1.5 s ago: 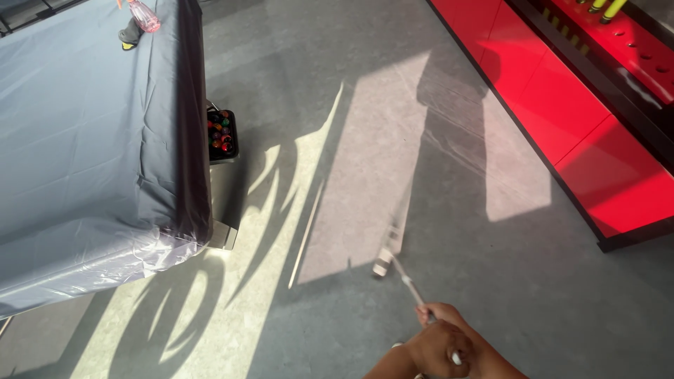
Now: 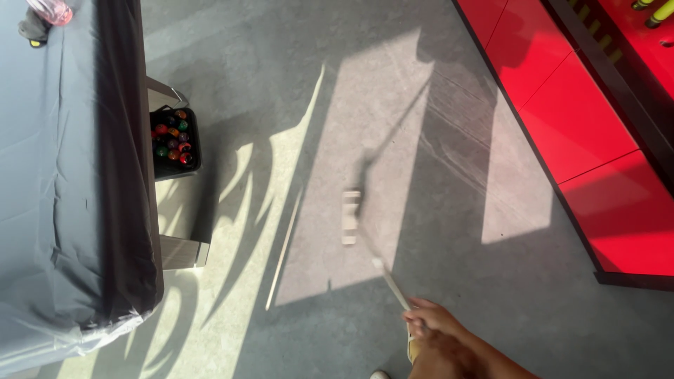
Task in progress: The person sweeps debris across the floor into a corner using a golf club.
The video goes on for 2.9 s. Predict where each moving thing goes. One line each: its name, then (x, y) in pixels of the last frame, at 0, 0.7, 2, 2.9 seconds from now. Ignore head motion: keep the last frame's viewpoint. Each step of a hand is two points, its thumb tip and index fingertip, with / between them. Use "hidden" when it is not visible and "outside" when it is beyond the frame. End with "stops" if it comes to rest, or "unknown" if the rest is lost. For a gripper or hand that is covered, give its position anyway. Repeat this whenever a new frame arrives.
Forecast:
long-handled broom with white head: (378, 263) (482, 228) outside outside
left hand: (461, 361)/(459, 360) (540, 334)/(544, 329) outside outside
right hand: (407, 313)/(407, 311) (505, 271)/(500, 278) outside outside

